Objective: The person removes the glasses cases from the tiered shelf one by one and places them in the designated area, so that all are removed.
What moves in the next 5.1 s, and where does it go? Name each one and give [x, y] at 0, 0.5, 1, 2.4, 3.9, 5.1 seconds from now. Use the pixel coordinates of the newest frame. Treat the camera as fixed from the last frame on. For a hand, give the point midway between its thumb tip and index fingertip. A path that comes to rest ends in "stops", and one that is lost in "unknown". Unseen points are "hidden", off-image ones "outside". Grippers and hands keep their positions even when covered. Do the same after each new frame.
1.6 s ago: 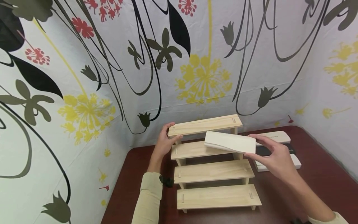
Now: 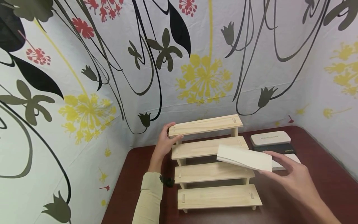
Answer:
cream folding glasses case: [244, 158] [256, 161] [269, 164] [281, 171] [279, 181] [283, 182]
right hand: [267, 162] [279, 166] [294, 170] [305, 177] [301, 183] [305, 185]

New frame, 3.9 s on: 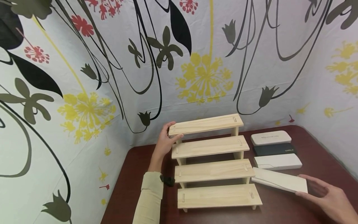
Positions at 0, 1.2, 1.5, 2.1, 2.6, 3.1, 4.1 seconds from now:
cream folding glasses case: [280, 180] [283, 182] [283, 182] [283, 179] [283, 177] [283, 176] [283, 174]
right hand: [302, 183] [305, 185] [305, 182] [305, 178] [306, 177] [300, 176] [303, 174]

